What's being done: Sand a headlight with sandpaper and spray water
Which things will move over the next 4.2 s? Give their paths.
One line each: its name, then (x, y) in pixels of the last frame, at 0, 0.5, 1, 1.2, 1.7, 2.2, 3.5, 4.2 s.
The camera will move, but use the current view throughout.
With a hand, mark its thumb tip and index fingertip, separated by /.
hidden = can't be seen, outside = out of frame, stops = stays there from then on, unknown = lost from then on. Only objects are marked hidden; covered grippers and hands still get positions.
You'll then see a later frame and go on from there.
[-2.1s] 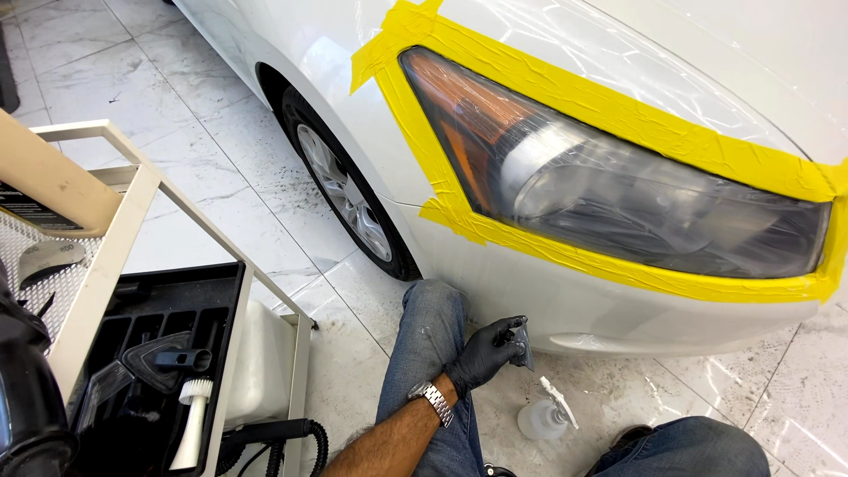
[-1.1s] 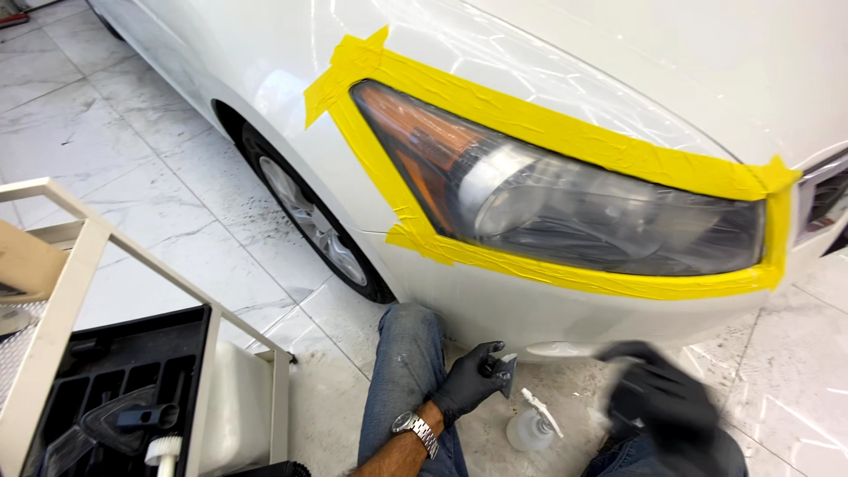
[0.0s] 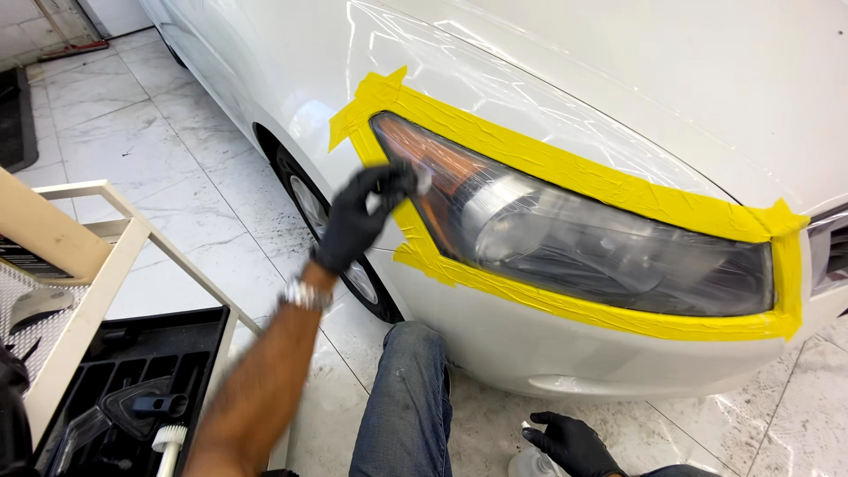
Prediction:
small gray sandpaper piece: (417, 179) (415, 129) (504, 182) (415, 136) (515, 186) (559, 200) (456, 147) (425, 147)
left hand: (405, 199)/(407, 167) (406, 125)/(418, 110) (483, 179)/(511, 165) (399, 136)/(419, 120) (492, 177)/(518, 161) (538, 194)/(561, 182) (450, 154)/(467, 136) (418, 164)/(423, 142)
right hand: (525, 431)/(530, 419) (528, 432)/(536, 422) (526, 438)/(533, 426) (528, 438)/(535, 426) (541, 428)/(553, 417) (541, 433)/(552, 419) (539, 430)/(549, 417) (537, 428)/(547, 414)

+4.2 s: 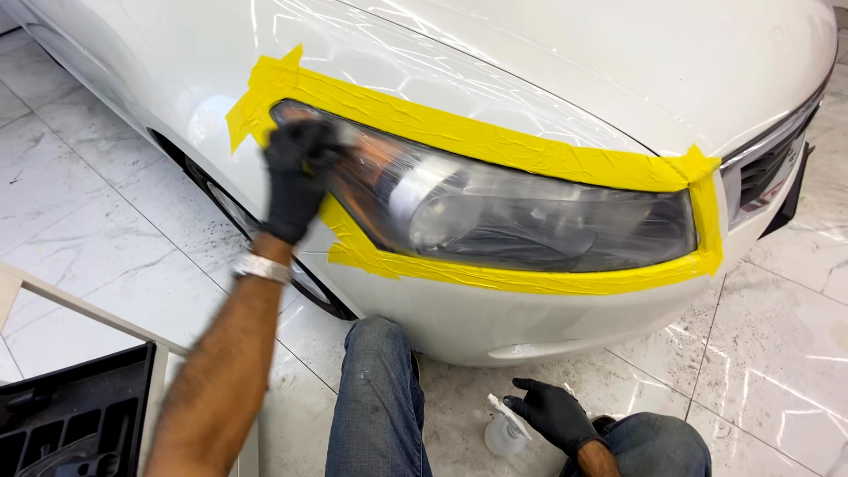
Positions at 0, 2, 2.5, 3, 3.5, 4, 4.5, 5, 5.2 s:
small gray sandpaper piece: (342, 135) (289, 110) (313, 119) (322, 136) (385, 180) (438, 205) (389, 197) (292, 122) (404, 215)
left hand: (337, 156)/(339, 131) (281, 131)/(271, 100) (305, 148)/(296, 116) (320, 149)/(309, 136) (382, 190)/(367, 162) (422, 219)/(421, 195) (393, 213)/(364, 198) (304, 134)/(283, 126) (405, 221)/(377, 210)

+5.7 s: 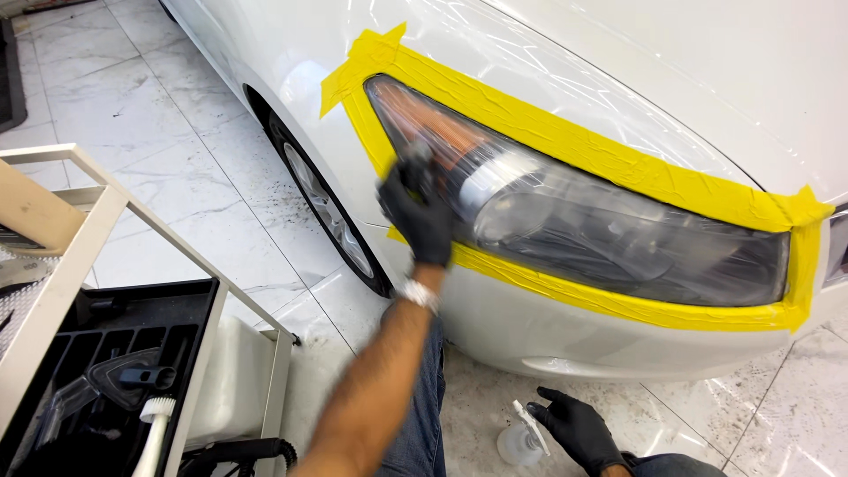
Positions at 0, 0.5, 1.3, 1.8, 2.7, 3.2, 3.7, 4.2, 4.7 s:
small gray sandpaper piece: (420, 155) (393, 96) (484, 164) (450, 132) (507, 167) (435, 113) (422, 99) (563, 177) (597, 194)
left hand: (425, 170)/(403, 161) (395, 125)/(380, 100) (467, 172)/(472, 154) (442, 133)/(453, 123) (485, 159)/(506, 156) (430, 114)/(441, 95) (411, 98)/(427, 82) (536, 157)/(572, 158) (557, 188)/(602, 193)

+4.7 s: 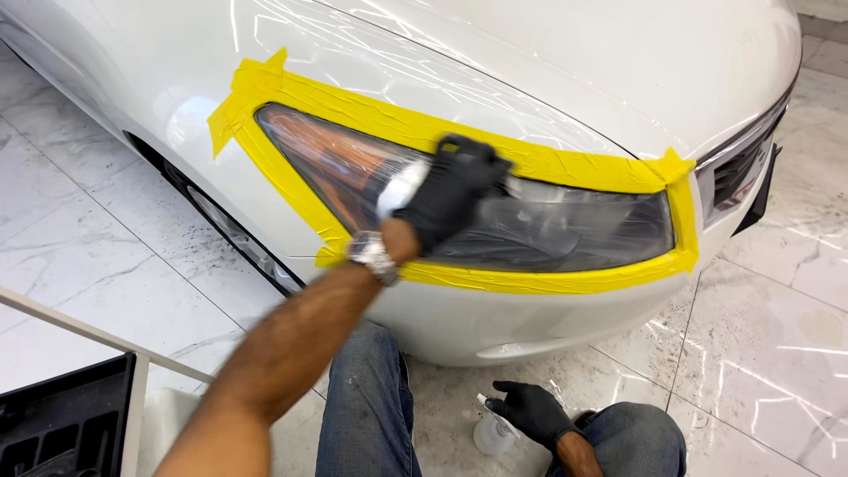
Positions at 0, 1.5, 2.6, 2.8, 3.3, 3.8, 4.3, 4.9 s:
small gray sandpaper piece: (506, 184) (512, 188) (383, 178) (309, 119) (387, 157) (350, 63) (331, 42) (327, 42)
left hand: (471, 185)/(511, 182) (485, 203)/(516, 183) (375, 186)/(376, 161) (299, 133)/(299, 101) (383, 174)/(395, 144) (348, 72)/(345, 48) (323, 47)/(318, 29) (317, 41)/(318, 33)
right hand: (487, 400)/(494, 384) (484, 400)/(492, 389) (489, 400)/(495, 381) (489, 401)/(494, 383) (498, 393)/(516, 364) unknown

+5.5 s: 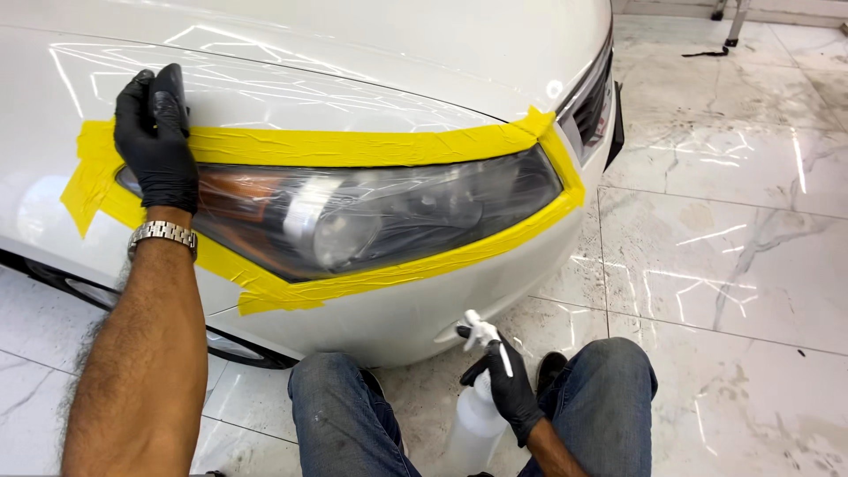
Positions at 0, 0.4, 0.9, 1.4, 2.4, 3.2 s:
small gray sandpaper piece: (171, 90) (169, 92) (168, 91) (167, 90) (177, 91) (164, 403)
white translucent spray bottle: (477, 411) (474, 391) (489, 389) (528, 364) (534, 350) (425, 345)
left hand: (162, 92)/(151, 76) (155, 94)/(150, 78) (155, 95)/(147, 78) (156, 92)/(148, 78) (161, 82)/(154, 70) (157, 422)/(118, 396)
right hand: (491, 341)/(466, 335) (501, 342)/(439, 336) (510, 313)/(458, 296) (559, 269)/(516, 279) (522, 216)/(481, 258) (376, 173)/(351, 224)

